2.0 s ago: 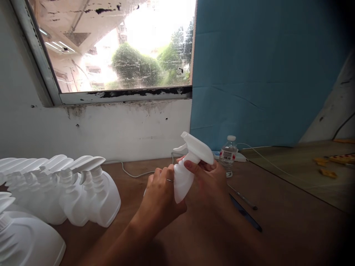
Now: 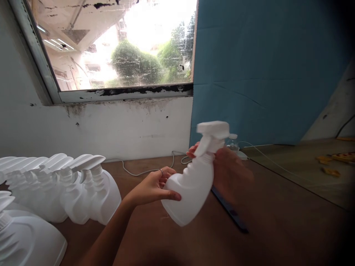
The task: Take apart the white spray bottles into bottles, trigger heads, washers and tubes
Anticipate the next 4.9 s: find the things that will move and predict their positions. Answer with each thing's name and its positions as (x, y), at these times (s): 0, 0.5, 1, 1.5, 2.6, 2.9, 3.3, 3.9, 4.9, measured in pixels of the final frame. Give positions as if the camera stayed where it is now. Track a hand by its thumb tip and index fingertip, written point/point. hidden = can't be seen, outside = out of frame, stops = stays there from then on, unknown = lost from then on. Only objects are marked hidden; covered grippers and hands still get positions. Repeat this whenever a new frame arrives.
white plastic bottle: (190, 192) (165, 159) (167, 147) stops
white trigger head: (212, 134) (303, 117) (186, 183) (186, 185) (171, 189) (167, 186) (160, 182) (159, 183) (157, 185)
thin clear dip tube: hidden hidden (218, 222) (220, 221) (226, 244) (227, 244) (224, 210) (214, 205) (214, 205)
left hand: (182, 201)/(179, 180) (162, 168)/(158, 161) (169, 156)/(164, 155) (170, 159)/(165, 160) (175, 187)/(173, 189) (171, 184)/(168, 186) (166, 179)/(162, 182) (163, 180)/(160, 182) (160, 182)/(158, 181)
right hand: (217, 146)/(202, 144) (263, 142)/(239, 144) (191, 188)/(187, 195) (191, 189)/(193, 197) (176, 189)/(185, 204) (178, 190)/(192, 201) (213, 173)/(212, 169) unknown

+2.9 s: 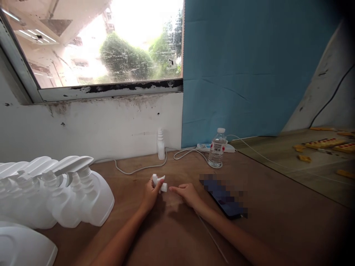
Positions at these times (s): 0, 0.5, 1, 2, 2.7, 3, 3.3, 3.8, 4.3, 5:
white trigger head: (159, 183) (153, 179) (152, 180) (149, 182) (153, 183) stops
thin clear dip tube: (210, 233) (208, 202) (199, 198) stops
small metal screwdriver: hidden hidden hidden (184, 191) (175, 200) (177, 201) (171, 208) (175, 206) (171, 204) (176, 200)
left hand: (163, 180)/(161, 182) (158, 176)/(154, 179) (155, 177)/(153, 179) (152, 179)/(150, 178) (157, 180)/(154, 182) (161, 183)/(156, 183) (158, 182)/(154, 182) (158, 181)/(155, 182) (155, 177)/(154, 184) (158, 178)/(157, 185)
right hand: (170, 186)/(183, 195) (203, 167)/(202, 163) unknown

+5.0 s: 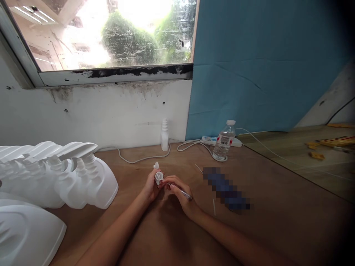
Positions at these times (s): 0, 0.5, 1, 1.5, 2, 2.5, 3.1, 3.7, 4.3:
white plastic bottle: (100, 183) (100, 183) (100, 183) (100, 183) (100, 183) (98, 186) (170, 234) (194, 171) (184, 201)
white trigger head: (158, 174) (160, 173) (163, 171) (176, 180) stops
white trigger head: (83, 151) (83, 151) (83, 151) (83, 151) (83, 151) (87, 152) (173, 179) (242, 132) (236, 126)
small white washer: hidden (167, 175) (187, 179) stops
small metal screwdriver: (180, 190) (178, 178) (203, 174) (194, 187) (200, 184) (198, 171) (190, 196) (252, 149) (273, 140)
left hand: (162, 168)/(161, 174) (163, 168)/(159, 170) (167, 175)/(161, 167) (167, 169)/(165, 165) (75, 151)/(65, 151) (76, 156)/(73, 157) (152, 175)/(146, 164) (186, 187)/(182, 157) (181, 258)/(199, 190)
right hand: (171, 185)/(164, 184) (182, 175)/(175, 177) (197, 174)/(199, 181) (190, 182)/(192, 190) (193, 178)/(195, 187) (189, 162)/(184, 171) (161, 207)/(167, 190) (218, 136)/(218, 135) (246, 148)/(215, 134)

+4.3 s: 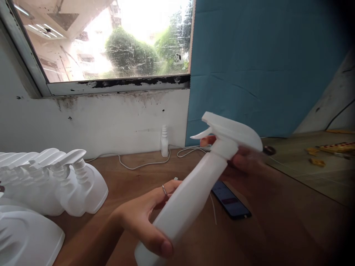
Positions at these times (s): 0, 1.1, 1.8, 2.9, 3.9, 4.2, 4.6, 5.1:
white plastic bottle: (182, 207) (150, 148) (155, 140) stops
white trigger head: (229, 134) outside (331, 93) (157, 185) (152, 186) (152, 185) (154, 187) (155, 187)
thin clear dip tube: hidden (287, 158) (259, 179) (201, 229) (199, 198) stops
small metal screwdriver: (258, 149) (340, 146) (323, 145) (181, 193) (176, 188) (176, 200) (175, 200) (173, 204)
left hand: (176, 260)/(195, 196) (151, 146)/(145, 144) (160, 145)/(153, 146) (159, 178)/(159, 180) (154, 175)/(152, 181) (154, 175)/(152, 180) (156, 177)/(153, 170) (157, 179)/(156, 180)
right hand: (234, 156)/(209, 142) outside (334, 106)/(311, 114) (164, 180)/(174, 190) (173, 178)/(170, 188) (170, 196)/(166, 199) (169, 195)/(166, 199) (167, 199)/(166, 207)

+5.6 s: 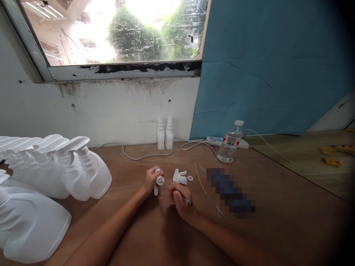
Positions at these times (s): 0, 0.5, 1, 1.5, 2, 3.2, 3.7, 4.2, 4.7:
white plastic bottle: (95, 174) (95, 174) (95, 174) (95, 174) (95, 174) (95, 174) (95, 174) (95, 174) (102, 180)
white trigger head: (159, 180) (157, 181) (153, 179) (152, 177) (153, 178) (161, 173) (165, 175) stops
white trigger head: (78, 143) (78, 143) (78, 143) (78, 143) (78, 143) (78, 143) (78, 143) (79, 142) (102, 146)
small metal screwdriver: (179, 194) (180, 193) (173, 199) (169, 201) (170, 200) (204, 182) (201, 187) (198, 187) (197, 182)
left hand: (164, 172)/(161, 175) (164, 171)/(159, 177) (159, 168)/(155, 173) (157, 167)/(154, 173) (158, 168)/(155, 174) (164, 174)/(160, 167) (167, 174)/(166, 163) (85, 135)/(78, 130) (99, 147)/(98, 141)
right hand: (173, 191)/(174, 199) (173, 189)/(173, 195) (167, 194)/(162, 198) (164, 199)/(157, 199) (165, 197)/(158, 198) (197, 175)/(197, 184) (192, 179)/(194, 189) (190, 180)/(191, 190) (191, 174)/(186, 175)

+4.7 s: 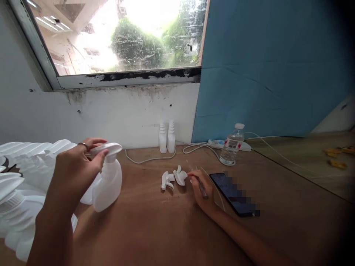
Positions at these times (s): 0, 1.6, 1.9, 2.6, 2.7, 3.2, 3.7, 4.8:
white plastic bottle: (108, 183) (186, 206) (153, 207) (154, 138) (156, 138) (158, 137) (163, 136) (163, 136)
white trigger head: (108, 150) (199, 129) (269, 104) (304, 96) (294, 100) (265, 109) (175, 152) (151, 174)
thin clear dip tube: hidden hidden (226, 151) (258, 170) (257, 170) (247, 169) (209, 208) (204, 189)
small metal screwdriver: (200, 185) (218, 145) (229, 112) (311, 123) (304, 124) (290, 128) (202, 152) (202, 156)
left hand: (106, 152)/(105, 146) (183, 211)/(188, 187) (147, 187)/(165, 187) (157, 143)/(150, 139) (160, 143)/(152, 139) (158, 139)/(154, 139) (180, 148)/(177, 145) (150, 165)/(153, 169)
right hand: (194, 177)/(188, 178) (209, 142)/(192, 142) (259, 120)/(250, 110) (323, 108)/(317, 121) (315, 109)/(311, 122) (290, 108)/(291, 128) (186, 148)/(195, 158) (192, 154)/(198, 155)

